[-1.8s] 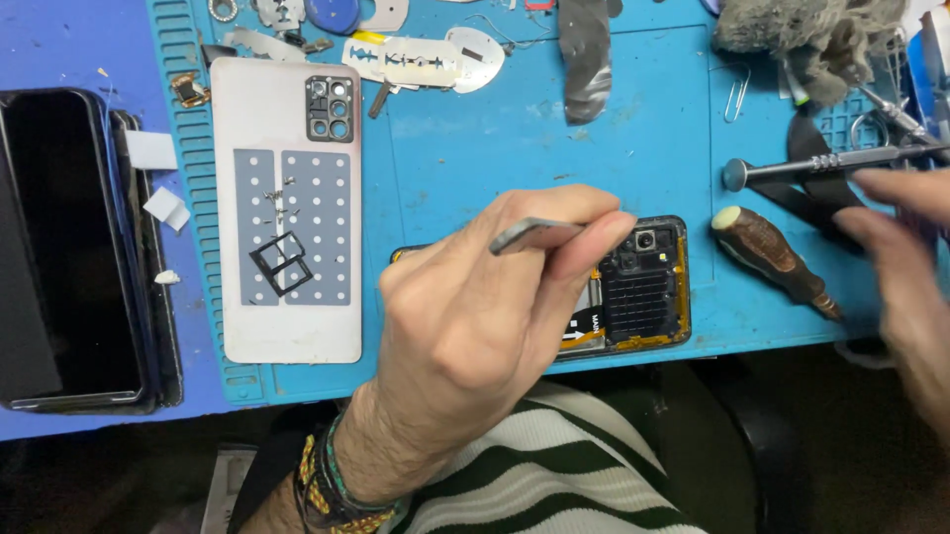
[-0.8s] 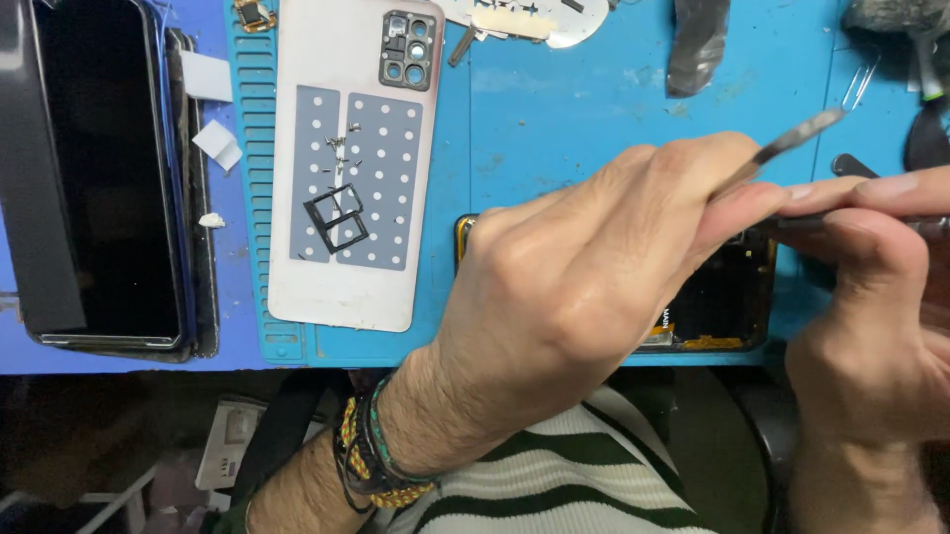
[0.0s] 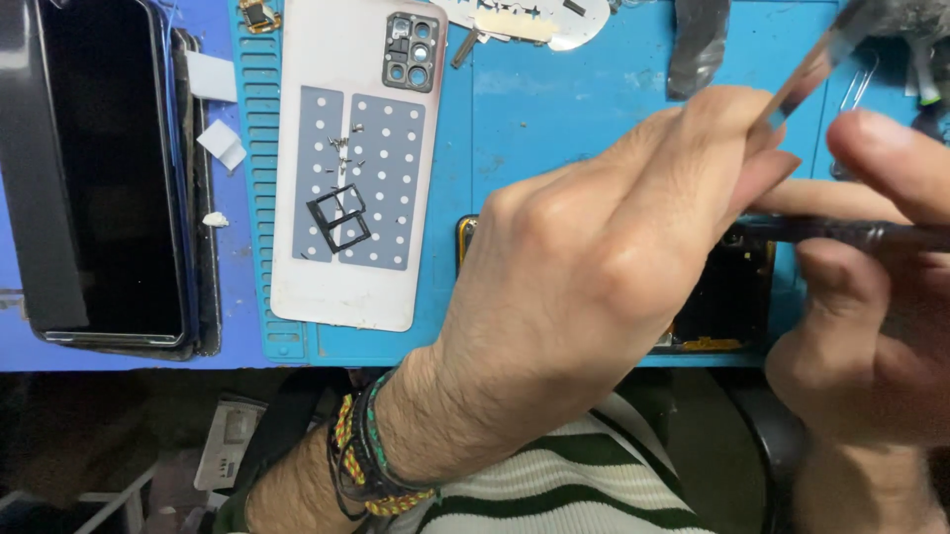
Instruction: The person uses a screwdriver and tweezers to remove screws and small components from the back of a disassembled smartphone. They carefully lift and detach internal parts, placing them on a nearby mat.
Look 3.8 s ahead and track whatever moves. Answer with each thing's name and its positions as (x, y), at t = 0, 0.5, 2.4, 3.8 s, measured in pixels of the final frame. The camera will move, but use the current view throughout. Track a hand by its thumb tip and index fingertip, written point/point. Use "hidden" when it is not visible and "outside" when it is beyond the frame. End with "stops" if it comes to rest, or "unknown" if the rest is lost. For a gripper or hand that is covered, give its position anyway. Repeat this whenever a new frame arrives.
steel scalpel: (772, 119) (777, 103) (670, 92) (651, 101)
dark precision screwdriver with silver cap: (853, 233) (840, 217) (817, 224) (821, 235)
left hand: (772, 170)/(766, 100) (763, 160)/(756, 104) (705, 136)/(666, 110) (691, 134)/(657, 103)
right hand: (837, 234)/(845, 179) (847, 210)/(856, 172) (901, 295)/(856, 300) (904, 241)/(874, 186)

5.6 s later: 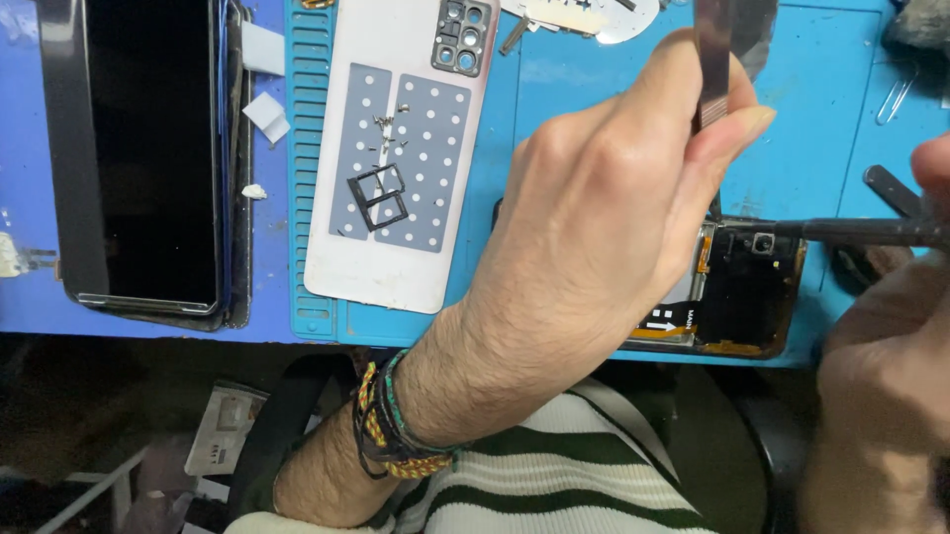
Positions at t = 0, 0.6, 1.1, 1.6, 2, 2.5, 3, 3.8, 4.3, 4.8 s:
steel scalpel: (712, 96) (688, 53) (627, 17) (418, 52) (79, 427) (93, 397) (143, 427) (125, 434) (86, 449) (148, 419)
dark precision screwdriver with silver cap: (853, 231) (931, 207) outside (807, 206) (829, 201) (835, 162) outside (849, 96) (443, 36) (885, 2)
left hand: (754, 126)/(717, 110) (752, 90)/(746, 63) (716, 24)/outside (581, 50)/outside (200, 325)/(132, 296) (157, 350)/(109, 320) (220, 375)/(197, 342) (203, 386)/(144, 353) (168, 409)/(102, 374) (224, 385)/(177, 347)

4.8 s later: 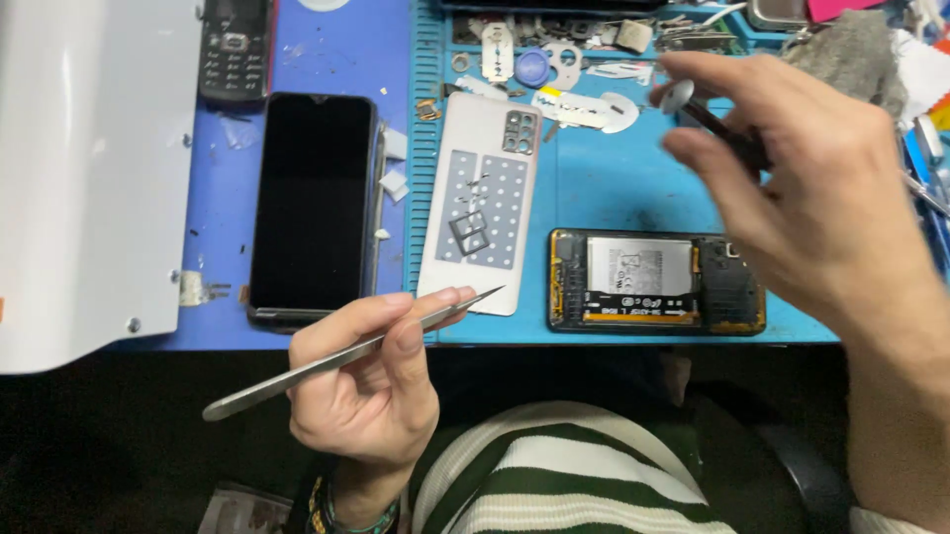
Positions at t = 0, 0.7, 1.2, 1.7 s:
steel scalpel: (368, 346) (804, 347) (876, 196) (887, 192)
dark precision screwdriver with silver cap: (723, 131) (936, 253) stops
left hand: (416, 323)/(387, 303) (873, 359)/(898, 327) (788, 434)/(801, 422) (768, 388)/(761, 379)
right hand: (678, 139)/(668, 60) (857, 348)/(858, 329) (938, 223)/(933, 211) (890, 218)/(916, 207)

